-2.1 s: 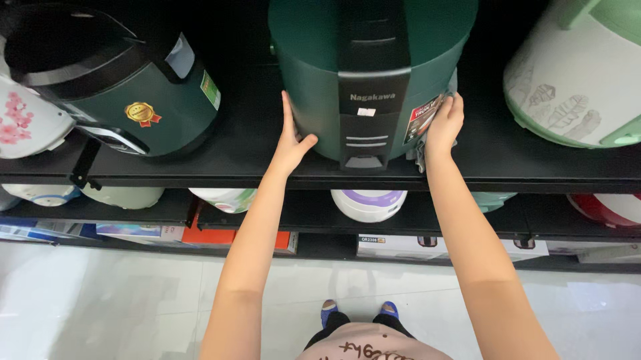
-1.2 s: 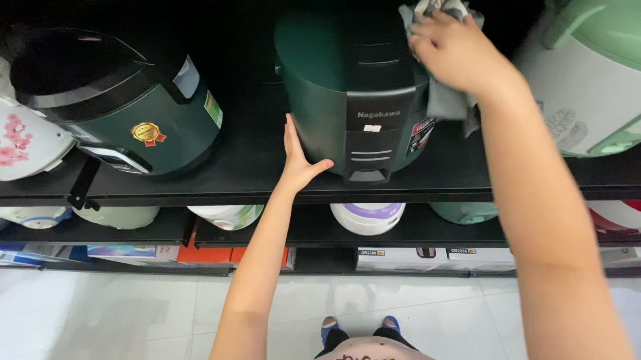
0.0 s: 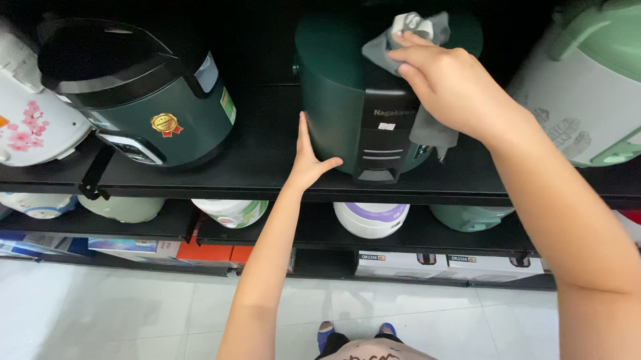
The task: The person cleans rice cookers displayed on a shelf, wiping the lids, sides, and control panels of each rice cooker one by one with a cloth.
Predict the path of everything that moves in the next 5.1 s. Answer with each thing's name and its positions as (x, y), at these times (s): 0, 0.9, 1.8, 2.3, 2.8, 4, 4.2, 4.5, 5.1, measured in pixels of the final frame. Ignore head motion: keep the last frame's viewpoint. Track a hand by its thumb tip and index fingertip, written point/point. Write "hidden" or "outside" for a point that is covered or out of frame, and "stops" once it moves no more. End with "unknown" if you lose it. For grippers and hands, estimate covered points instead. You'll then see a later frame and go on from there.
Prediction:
gray cleaning cloth: (413, 65) (406, 28) (365, 37) (370, 43) (382, 88) (362, 179) (371, 187) (425, 191) (460, 128)
left hand: (341, 163)/(300, 112) (348, 165)/(304, 113) (348, 159)/(306, 113) (352, 160)/(316, 116) (303, 137)/(317, 120) (304, 136)/(319, 118) (309, 136)/(320, 118) (307, 138)/(317, 121) (315, 141)/(318, 124)
right hand: (404, 68)/(394, 54) (377, 6)/(377, 5) (293, 41)/(304, 14) (307, 37)/(333, 14) (331, 106)/(324, 83) (348, 192)/(335, 171) (362, 203)/(347, 185) (411, 202)/(403, 191) (449, 132)/(476, 108)

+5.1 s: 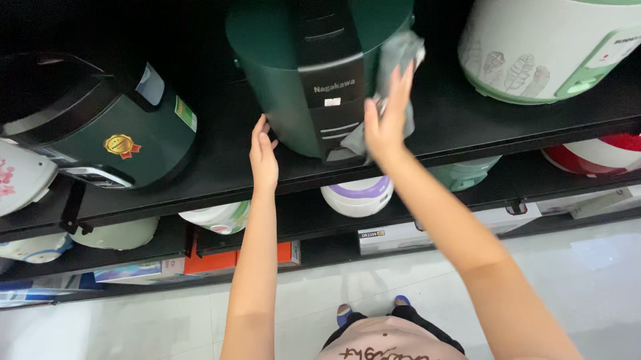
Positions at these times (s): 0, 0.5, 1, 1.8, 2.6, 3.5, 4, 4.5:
gray cleaning cloth: (393, 92) (394, 110) (356, 74) (349, 117) (265, 176) (217, 166) (204, 132) (95, 81)
left hand: (261, 134)/(263, 116) (260, 134)/(260, 116) (260, 135)/(258, 117) (274, 137)/(268, 120) (169, 166)/(153, 147) (111, 157)/(103, 136) (128, 165)/(101, 138) (123, 164)/(101, 138)
right hand: (384, 98)/(403, 68) (397, 95)/(405, 77) (356, 91)/(347, 73) (335, 136)/(318, 120) (273, 163)/(263, 150) (220, 145)/(222, 131) (212, 121)/(213, 101) (84, 55)/(83, 41)

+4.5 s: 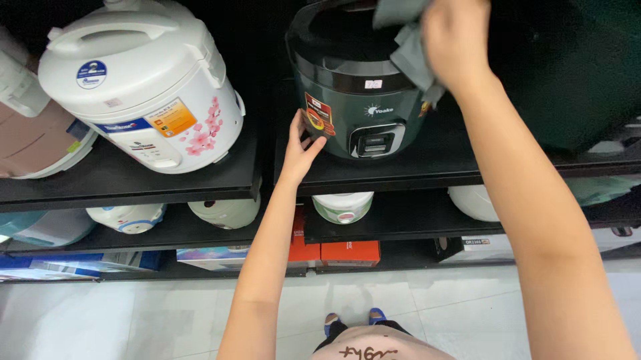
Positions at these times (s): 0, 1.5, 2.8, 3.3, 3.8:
gray cleaning cloth: (413, 45) (332, 39) (457, 38) (419, 131) (308, 111)
left hand: (324, 139)/(299, 111) (325, 141)/(298, 112) (324, 141)/(299, 112) (324, 140)/(300, 111) (280, 129)/(300, 117)
right hand: (430, 15)/(432, 0) (314, 92)/(310, 60) (462, 10)/(461, 5) (434, 119)/(436, 104) (297, 136)/(297, 129)

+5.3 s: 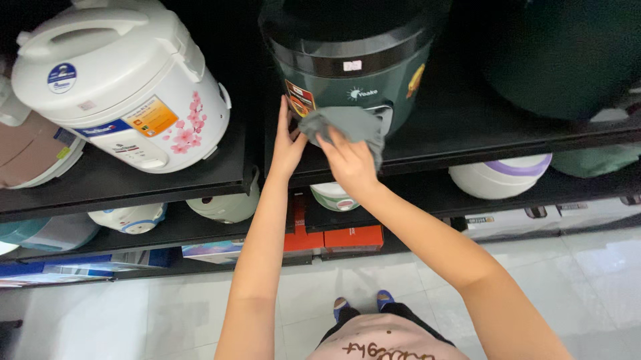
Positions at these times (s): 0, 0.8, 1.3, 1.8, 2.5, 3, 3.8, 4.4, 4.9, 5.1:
gray cleaning cloth: (346, 128) (385, 147) (326, 117) (312, 135) (450, 106) (421, 88) (387, 151) (282, 125) (184, 43) (181, 46)
left hand: (310, 127)/(283, 95) (311, 128)/(284, 98) (309, 134)/(283, 99) (258, 125)/(271, 100) (283, 119)/(282, 99) (293, 116)/(283, 99) (309, 125)/(289, 102) (208, 157)/(181, 131) (156, 131)/(112, 110) (180, 125)/(149, 103)
right hand: (332, 148)/(324, 133) (371, 169)/(368, 154) (324, 146)/(310, 124) (293, 147)/(286, 130) (454, 109)/(449, 96) (411, 98)/(426, 73) (400, 136)/(400, 120) (290, 112)/(297, 90) (154, 37)/(161, 30) (142, 42)/(152, 33)

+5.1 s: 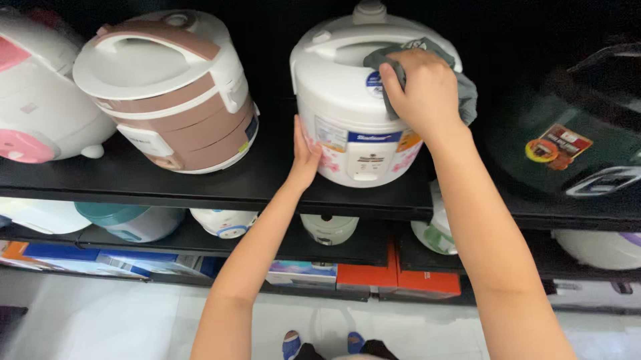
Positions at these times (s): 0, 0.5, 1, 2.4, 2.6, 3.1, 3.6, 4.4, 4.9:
gray cleaning cloth: (426, 75) (378, 76) (429, 83) (438, 84) (434, 82) (366, 89) (345, 154) (410, 163) (333, 201)
left hand: (323, 141)/(295, 113) (335, 151)/(313, 115) (335, 155)/(310, 120) (330, 155)/(308, 118) (332, 156)/(310, 119) (310, 142)/(312, 120) (306, 139)/(312, 121) (318, 145)/(309, 120) (319, 146)/(309, 121)
right hand: (385, 64)/(392, 56) (316, 55)/(335, 52) (399, 72)/(403, 67) (421, 66)/(419, 58) (417, 56)/(419, 54) (320, 96)/(324, 80) (331, 173)/(325, 159) (409, 161)/(425, 152) (337, 188)/(356, 177)

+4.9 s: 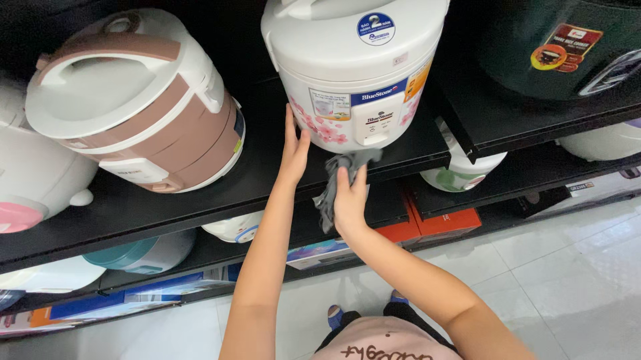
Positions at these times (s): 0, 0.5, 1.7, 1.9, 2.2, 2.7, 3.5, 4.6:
gray cleaning cloth: (340, 182) (399, 103) (323, 110) (327, 123) (301, 57) (421, 35) (389, 163) (228, 79)
left hand: (308, 129)/(289, 105) (308, 126)/(288, 102) (266, 126)/(274, 105) (266, 124)/(279, 102) (279, 129)/(285, 105) (290, 126)/(288, 103) (303, 131)/(306, 112) (167, 180)/(134, 162)
right hand: (341, 168)/(357, 151) (383, 127)/(399, 104) (297, 120)/(300, 104) (308, 135)/(303, 119) (272, 78)/(274, 69) (408, 6)/(407, 0) (389, 153)/(406, 138) (235, 72)/(226, 36)

